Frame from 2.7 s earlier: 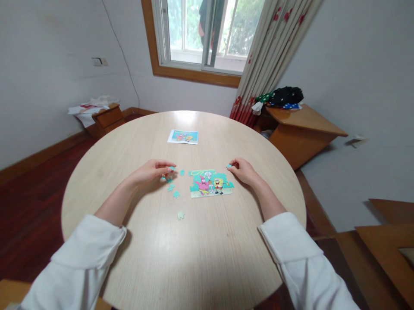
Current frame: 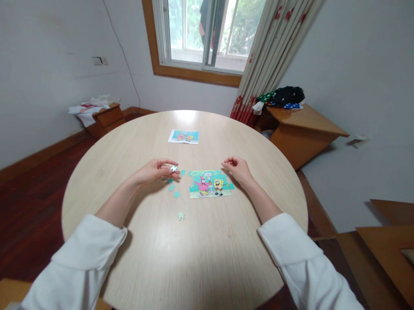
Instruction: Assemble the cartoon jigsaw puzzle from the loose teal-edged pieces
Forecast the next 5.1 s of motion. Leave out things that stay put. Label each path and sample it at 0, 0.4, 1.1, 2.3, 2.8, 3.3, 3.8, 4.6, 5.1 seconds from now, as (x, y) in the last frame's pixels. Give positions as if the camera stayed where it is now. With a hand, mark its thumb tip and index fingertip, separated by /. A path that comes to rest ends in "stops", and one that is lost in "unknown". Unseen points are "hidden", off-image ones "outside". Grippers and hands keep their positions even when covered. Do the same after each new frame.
teal puzzle piece: (174, 168) (177, 169) (175, 162) (191, 178) (203, 173) (230, 171) (230, 177) stops
left hand: (177, 171)/(177, 167) (179, 172)/(178, 168) (175, 165)/(175, 160) (192, 179)/(188, 175) (192, 175)/(185, 173) (176, 159)/(169, 163) (177, 163)/(171, 166) stops
right hand: (220, 163)/(225, 164) (219, 164)/(220, 165) (219, 165)/(219, 166) (196, 179)/(190, 175) (204, 175)/(201, 171) (230, 171)/(232, 171) (229, 179)/(232, 178) stops

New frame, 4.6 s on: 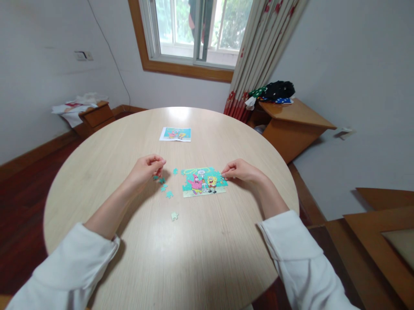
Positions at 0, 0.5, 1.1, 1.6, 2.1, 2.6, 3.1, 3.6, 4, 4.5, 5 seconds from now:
teal puzzle piece: (156, 177) (156, 177) (156, 177) (156, 177) (157, 175) (158, 174) (169, 163) (174, 170) (182, 174) (185, 179) (185, 181)
left hand: (168, 163)/(163, 166) (168, 163)/(163, 166) (168, 162)/(163, 165) (164, 161)/(160, 164) (158, 173)/(156, 173) (160, 178)/(157, 175) (174, 168)/(173, 165) (178, 171)/(175, 171) (183, 175)/(180, 174) (185, 180)/(186, 181) (184, 182)/(186, 181)
right hand: (221, 178)/(223, 177) (220, 178)/(224, 177) (220, 178)/(225, 177) (220, 176)/(227, 175) (219, 174)/(228, 173) (218, 173)/(227, 173) (215, 164)/(222, 166) (214, 165)/(221, 167) (213, 168)/(219, 170) (211, 171)/(217, 172) (212, 172)/(217, 173)

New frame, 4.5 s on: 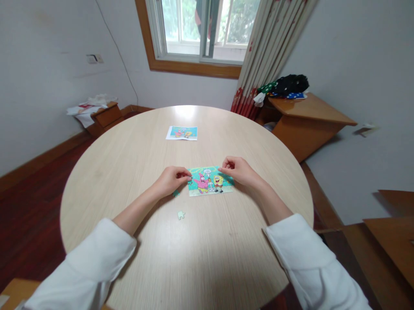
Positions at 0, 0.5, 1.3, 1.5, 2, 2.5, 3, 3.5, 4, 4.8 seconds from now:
teal puzzle piece: (169, 180) (169, 180) (169, 180) (169, 180) (169, 180) (169, 180) (166, 180) (182, 171) (188, 176) (190, 176)
left hand: (191, 179)/(192, 180) (190, 181)/(192, 180) (172, 162)/(174, 165) (179, 170)/(180, 165) (179, 175)/(180, 172) (169, 174)/(168, 174) (170, 182)/(165, 180) (182, 171)/(181, 171) (187, 175)/(188, 177) (188, 176)/(189, 179)

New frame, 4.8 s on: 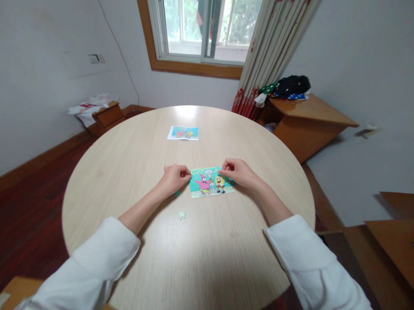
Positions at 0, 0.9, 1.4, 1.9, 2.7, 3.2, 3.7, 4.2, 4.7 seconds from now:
teal puzzle piece: (177, 195) (177, 195) (177, 195) (177, 195) (177, 195) (176, 189) (183, 172) (194, 178) (223, 161)
left hand: (189, 176)/(190, 179) (169, 163)/(173, 163) (176, 171)/(179, 168) (175, 172)/(178, 168) (176, 195)/(180, 188) (177, 194)/(174, 190) (182, 173)/(183, 172) (197, 181)/(188, 177) (186, 170)/(182, 174)

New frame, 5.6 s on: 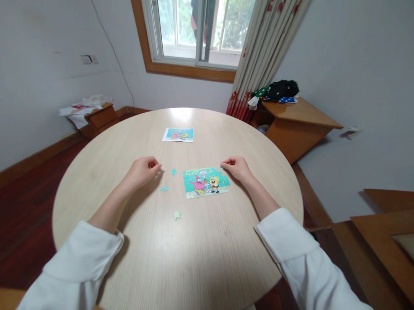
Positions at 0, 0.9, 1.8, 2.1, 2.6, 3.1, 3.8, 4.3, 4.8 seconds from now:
teal puzzle piece: (164, 189) (165, 188) (188, 179) (194, 179) (218, 165) (217, 168) (217, 169) (217, 169) hidden
left hand: (161, 166)/(158, 171) (166, 191)/(163, 186) (189, 179)/(186, 180) (194, 180)/(191, 181) (194, 190)/(200, 184) stops
right hand: (220, 165)/(221, 166) (221, 164)/(222, 166) (202, 172)/(198, 171) (194, 179)/(192, 181) (218, 163)/(219, 168) (217, 166)/(218, 169) (217, 167)/(217, 167) (223, 166)/(222, 164) (224, 169)/(220, 167)

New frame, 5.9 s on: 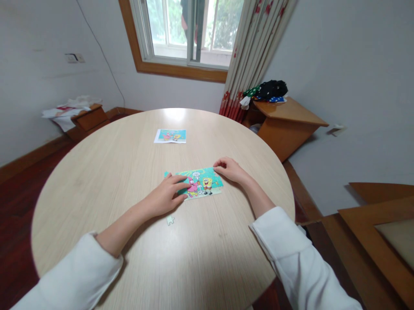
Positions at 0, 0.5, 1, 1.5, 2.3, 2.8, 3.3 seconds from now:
teal puzzle piece: (166, 174) (166, 174) (166, 174) (166, 174) (166, 175) (170, 175) (183, 181)
left hand: (186, 194)/(192, 188) (164, 173)/(166, 170) (164, 177)/(167, 175) (171, 209)/(172, 203) (166, 176)/(164, 175) (170, 175)/(168, 177) (185, 182)/(179, 179)
right hand: (214, 169)/(214, 169) (215, 165)/(215, 166) (216, 164)/(216, 166) (216, 165)/(216, 165) (216, 165)/(215, 166) (215, 161)/(213, 163) (186, 183)/(182, 185)

